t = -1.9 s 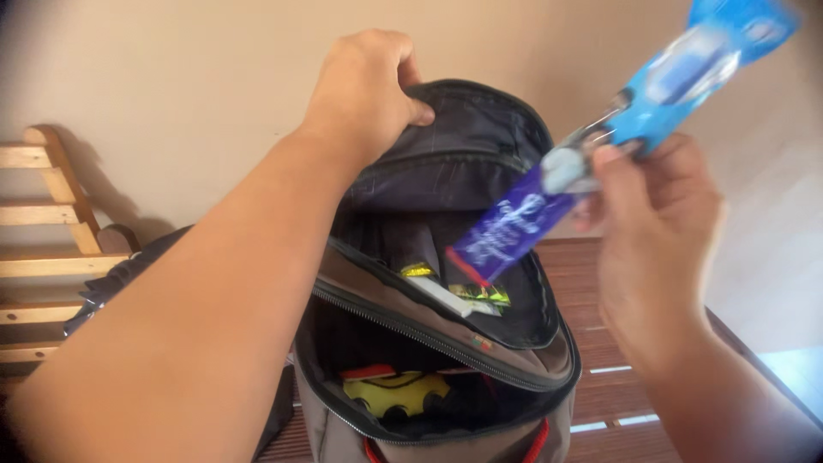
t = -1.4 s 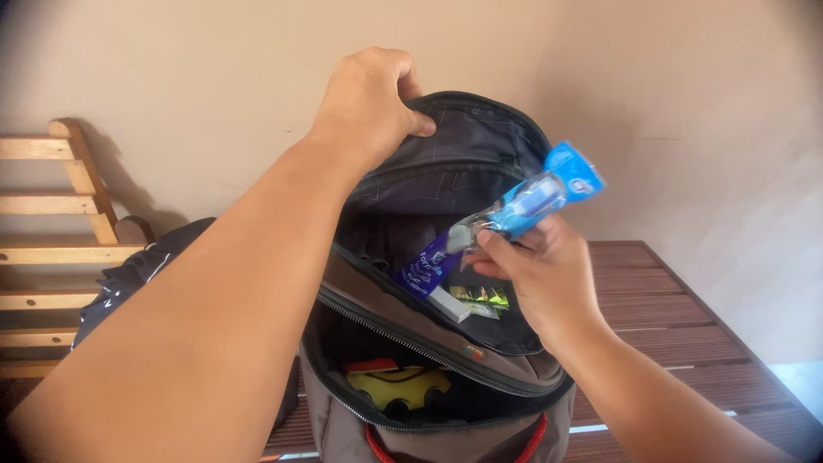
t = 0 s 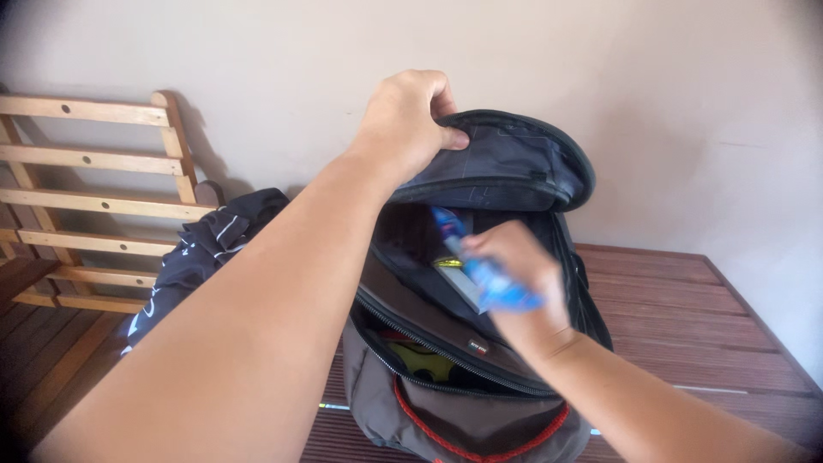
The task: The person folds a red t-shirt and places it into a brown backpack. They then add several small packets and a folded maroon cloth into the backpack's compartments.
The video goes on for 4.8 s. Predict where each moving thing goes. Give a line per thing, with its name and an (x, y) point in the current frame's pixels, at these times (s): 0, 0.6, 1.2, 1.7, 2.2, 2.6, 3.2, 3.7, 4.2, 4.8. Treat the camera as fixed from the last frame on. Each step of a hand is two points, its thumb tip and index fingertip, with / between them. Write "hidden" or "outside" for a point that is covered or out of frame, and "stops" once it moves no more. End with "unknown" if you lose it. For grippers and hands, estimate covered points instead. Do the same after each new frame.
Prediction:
blue and purple toothbrush packet: (473, 261) (463, 271) (491, 316) (470, 307) (458, 317) (438, 306) (438, 316) hidden hidden hidden
brown backpack: (469, 302) (478, 309) (478, 302) (481, 304) (474, 304) (475, 320) (464, 318) (475, 300) (488, 287) (644, 323)
left hand: (460, 147)/(441, 124) (472, 156)/(454, 131) (469, 145)/(452, 123) (473, 151)/(456, 128) (470, 155)/(450, 131) (484, 177)/(471, 153) (492, 253)/(480, 223) (382, 207)/(353, 208) (394, 182)/(359, 201) (556, 203)/(521, 220)
right hand: (471, 261)/(473, 250) (460, 267)/(462, 258) (493, 318)/(506, 311) (475, 310)/(467, 295) (479, 329)/(451, 299) (452, 326)/(434, 298) (483, 345)/(460, 322) (593, 243)/(606, 254) (600, 218)/(619, 231) (777, 260)/(789, 285)

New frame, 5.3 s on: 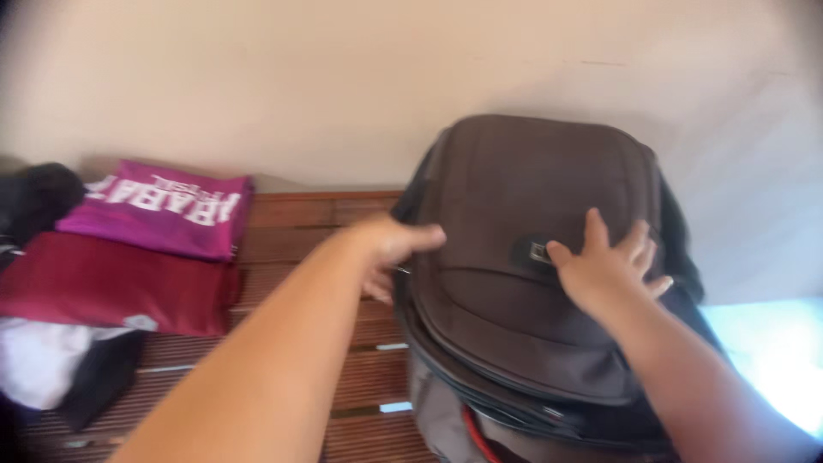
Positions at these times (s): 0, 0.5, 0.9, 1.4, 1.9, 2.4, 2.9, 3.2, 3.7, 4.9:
brown backpack: (547, 289) (506, 255) (506, 255) (506, 255) (506, 255) (506, 255) (506, 255) (506, 255) (506, 255) (499, 287)
folded maroon shirt: (122, 286) (122, 286) (143, 282) (236, 283) (320, 287) (320, 287) (320, 287) (318, 287) (308, 309) (293, 356)
folded purple jersey with white lettering: (165, 210) (165, 210) (165, 210) (165, 210) (165, 210) (175, 199) (256, 194) (243, 218) stops
left hand: (443, 237)/(411, 245) (340, 272)/(332, 255) (62, 266)/(35, 254) (166, 268)/(129, 247) (163, 211)/(128, 198) (193, 216)/(181, 213) (268, 239)/(238, 213) (306, 324)/(301, 273) (276, 332)/(290, 303) (268, 315)/(286, 325)
right hand: (552, 244)/(598, 212) (337, 273)/(353, 225) (208, 282)/(254, 250) (269, 280)/(304, 259) (291, 240)/(309, 195) (286, 211)/(289, 215) (339, 230)/(359, 206) (329, 310)/(353, 266) (322, 368)/(332, 305) (492, 390)/(495, 327)

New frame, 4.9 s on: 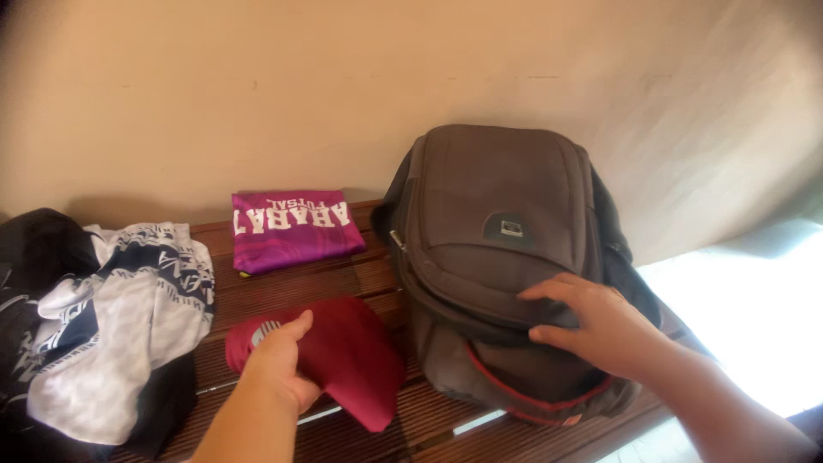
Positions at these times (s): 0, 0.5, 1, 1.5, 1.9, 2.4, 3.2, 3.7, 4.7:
brown backpack: (508, 270) (512, 275) (516, 264) (509, 281) (503, 258) (522, 241) (511, 244) (502, 242) (496, 235)
folded maroon shirt: (328, 354) (339, 313) (332, 285) (410, 247) (378, 260) (317, 96) (529, 224) (513, 242) (484, 214)
left hand: (313, 314)/(320, 326) (349, 281)/(320, 313) (347, 258)/(322, 284) (401, 196)/(421, 203) (357, 200)/(360, 210) (421, 115)/(363, 128) (538, 241)/(513, 211) (474, 203)/(437, 195) (544, 212)/(536, 182)
right hand: (531, 341)/(523, 294) (560, 117)/(556, 94) (586, 81)/(545, 99) (505, 243)/(515, 202) (601, 106)/(563, 105) (564, 89)/(536, 83) (566, 100)/(539, 93) (560, 99)/(534, 92) (553, 105)/(527, 99)

